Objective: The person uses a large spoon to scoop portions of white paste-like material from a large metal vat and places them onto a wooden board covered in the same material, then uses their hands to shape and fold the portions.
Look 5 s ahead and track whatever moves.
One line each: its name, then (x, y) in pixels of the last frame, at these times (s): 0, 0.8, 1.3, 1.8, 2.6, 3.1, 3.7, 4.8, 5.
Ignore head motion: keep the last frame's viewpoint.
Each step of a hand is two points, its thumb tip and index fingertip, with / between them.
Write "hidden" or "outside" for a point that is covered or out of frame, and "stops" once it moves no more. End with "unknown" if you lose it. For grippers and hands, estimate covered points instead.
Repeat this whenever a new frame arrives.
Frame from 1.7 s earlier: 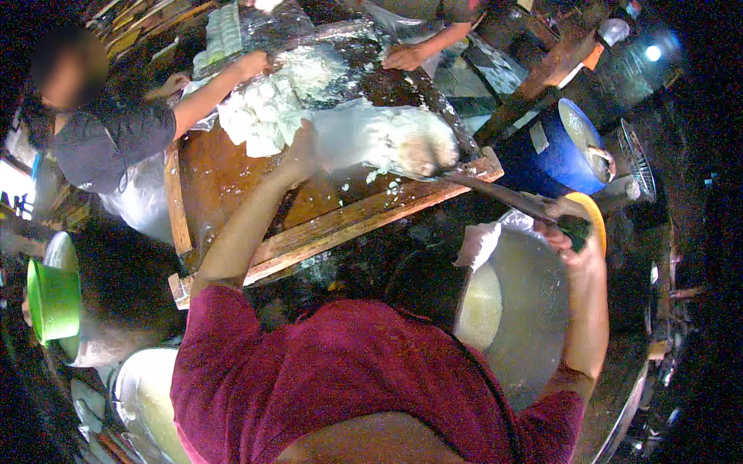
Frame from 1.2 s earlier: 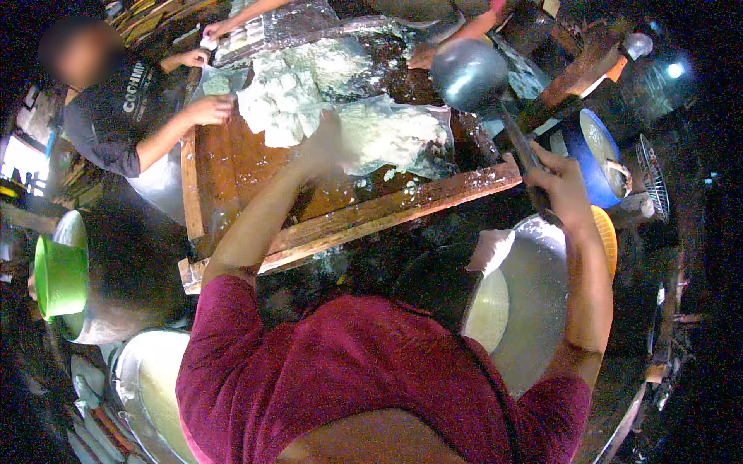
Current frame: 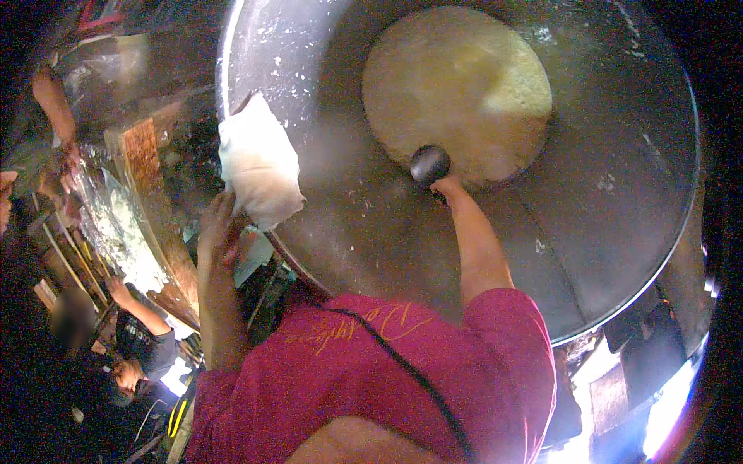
long-handled metal ladle: (433, 174) (419, 148) (472, 213) (168, 271) (85, 290) (460, 126) (478, 181) (473, 68) (400, 149)
thin white cloth square: hidden (342, 129) (336, 245) (131, 240) (176, 212) (144, 230) stops
thin white cloth square: hidden hidden hidden hidden hidden hidden hidden (243, 169) (218, 207)
left hand: (239, 200)/(236, 190) (327, 216)/(328, 154) (285, 348)/(265, 295) (143, 305)/(114, 307) (181, 274)/(164, 275) (152, 294)/(141, 278) (239, 168)/(252, 153) (220, 177)/(225, 156) (224, 208)/(226, 156)
right hand: (429, 187)/(430, 183) (438, 181)/(435, 158) (507, 247)/(503, 220) outside (117, 328)/(92, 296) (511, 265)/(531, 201) (491, 193)/(488, 196) (523, 162)/(513, 155) (481, 210)/(470, 211)

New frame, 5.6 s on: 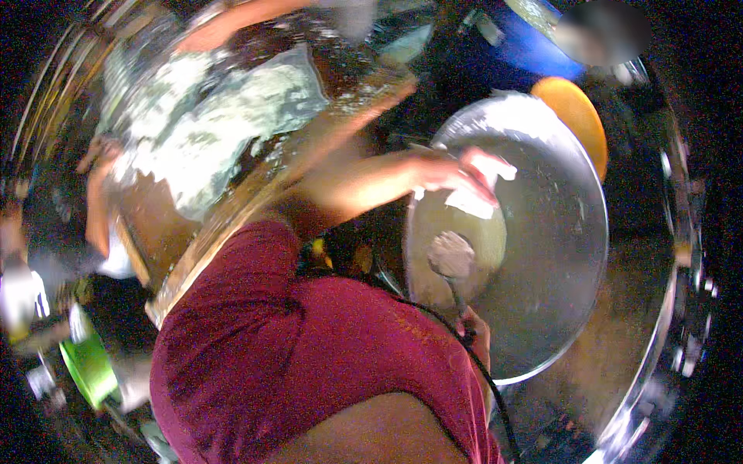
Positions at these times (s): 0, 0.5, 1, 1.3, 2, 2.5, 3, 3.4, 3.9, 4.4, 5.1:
long-handled metal ladle: (457, 287) (524, 205) (260, 144) (176, 144) (527, 217) (473, 266) (463, 237) (451, 220) (447, 267) (530, 241) (173, 191)
thin white cloth square: (478, 186) (314, 124) (182, 183) (191, 180) (199, 158) (199, 158) (199, 158) (199, 158) (199, 158) (199, 158) hidden
thin white cloth square: hidden hidden hidden hidden hidden hidden (372, 163) (395, 166) (445, 173) (441, 164) (169, 208)
left hand: (488, 204)/(512, 179) (282, 158)/(275, 69) (182, 224)/(134, 209) (192, 214)/(138, 203) (315, 168)/(321, 154) (353, 159)/(352, 163) (368, 159)/(361, 159) (396, 159)/(395, 137) (456, 185)/(469, 157) (400, 181)/(433, 115) (167, 240)/(133, 234)
right hand: (468, 311)/(465, 313) (581, 265)/(573, 254) (347, 131)/(346, 115) (225, 135)/(216, 116) (523, 271)/(529, 258) (467, 273)/(466, 275) (459, 261)/(459, 258) (461, 257)/(458, 247) (459, 294)/(454, 287) (567, 279)/(564, 278) (219, 164)/(215, 142)

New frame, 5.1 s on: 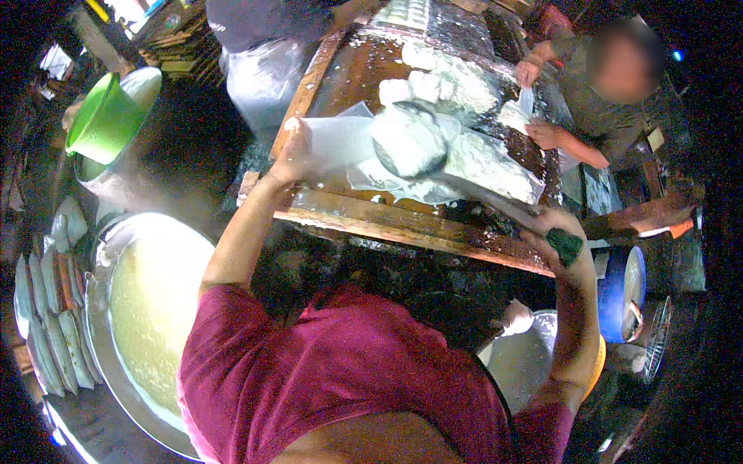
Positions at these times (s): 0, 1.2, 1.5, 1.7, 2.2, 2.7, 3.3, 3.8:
long-handled metal ladle: (464, 186) (505, 414) (449, 414) (451, 406) (451, 393) (490, 363) (448, 383) (488, 429)
thin white cloth square: (354, 142) (374, 152) stops
thin white cloth square: hidden hidden hidden hidden hidden (494, 290) (530, 357) (524, 373)
left hand: (326, 158)/(310, 116) (502, 303)/(507, 302) (511, 284)/(504, 289) (511, 272)/(494, 271) (495, 257)/(484, 248) (500, 274)/(497, 262) (524, 371)/(545, 360) (525, 367)/(553, 364)
right hand: (534, 240)/(540, 225) (481, 430)/(483, 428) (442, 419)/(439, 419) (445, 412)/(443, 411) (441, 392)/(439, 392) (475, 384)/(475, 377) (440, 408)/(437, 404) (491, 448)/(489, 444)

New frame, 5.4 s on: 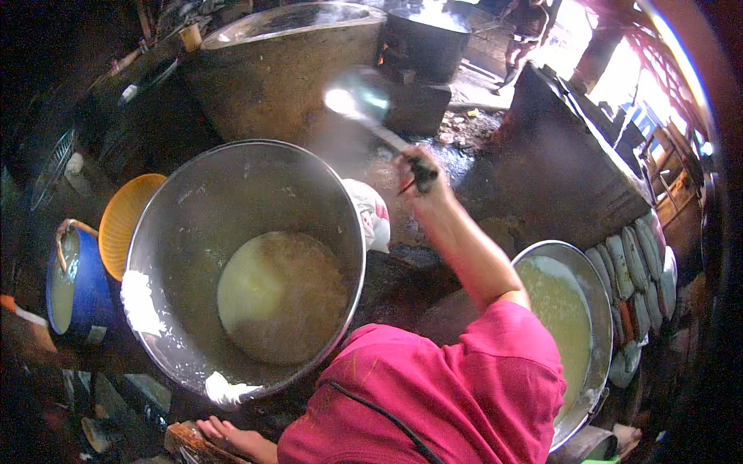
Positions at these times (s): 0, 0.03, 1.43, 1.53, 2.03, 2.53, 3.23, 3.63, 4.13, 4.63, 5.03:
long-handled metal ladle: (381, 128) (407, 118) (249, 283) (247, 288) (249, 310) (267, 333) (291, 316) (294, 315) (294, 313) (297, 311) (291, 301)
thin white cloth square: hidden hidden hidden hidden hidden hidden (244, 399) (238, 400) (228, 408) (219, 384) (261, 338)
left hand: (212, 423)/(200, 422) (213, 420)/(201, 418) (236, 430)/(239, 425) (263, 430)/(267, 429) (277, 439)/(278, 441) (281, 410)/(281, 404) (249, 411)/(242, 406) (241, 414)/(237, 412) (228, 422)/(225, 412) (216, 384)/(195, 376) (301, 337)/(289, 328)
right hand: (414, 150)/(412, 153) (435, 138)/(434, 140) (261, 277)/(265, 276) (260, 284)/(263, 282) (264, 304)/(262, 303) (289, 304)/(282, 307) (307, 289)/(310, 293) (310, 288)/(314, 292) (309, 289)/(312, 291) (316, 287)/(317, 287) (301, 273)/(304, 273)

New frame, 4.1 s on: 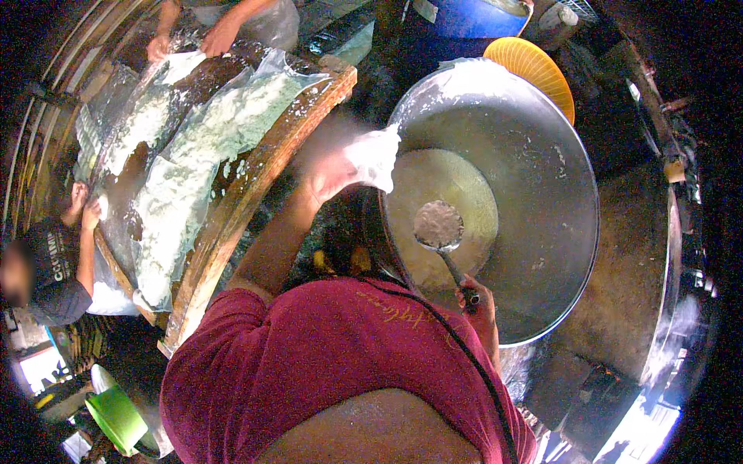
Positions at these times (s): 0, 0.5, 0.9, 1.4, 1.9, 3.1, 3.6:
long-handled metal ladle: (447, 255) (447, 258) (460, 257) (487, 167) (300, 121) (494, 226) (487, 210)
thin white cloth square: (368, 157) (397, 155) (434, 216) (292, 98) (232, 149) hidden hidden
left hand: (351, 151)/(363, 150) (401, 154)/(409, 128) (426, 261)/(437, 249) (301, 131)/(264, 63) (230, 176)/(187, 151) (316, 173)/(318, 178) (275, 183)/(269, 184)
right hand: (468, 281)/(464, 281) (467, 286)/(466, 287) (486, 278)/(484, 280) (570, 200)/(555, 186) (373, 85)/(364, 90) (495, 234)/(492, 236) (481, 212)/(481, 214)

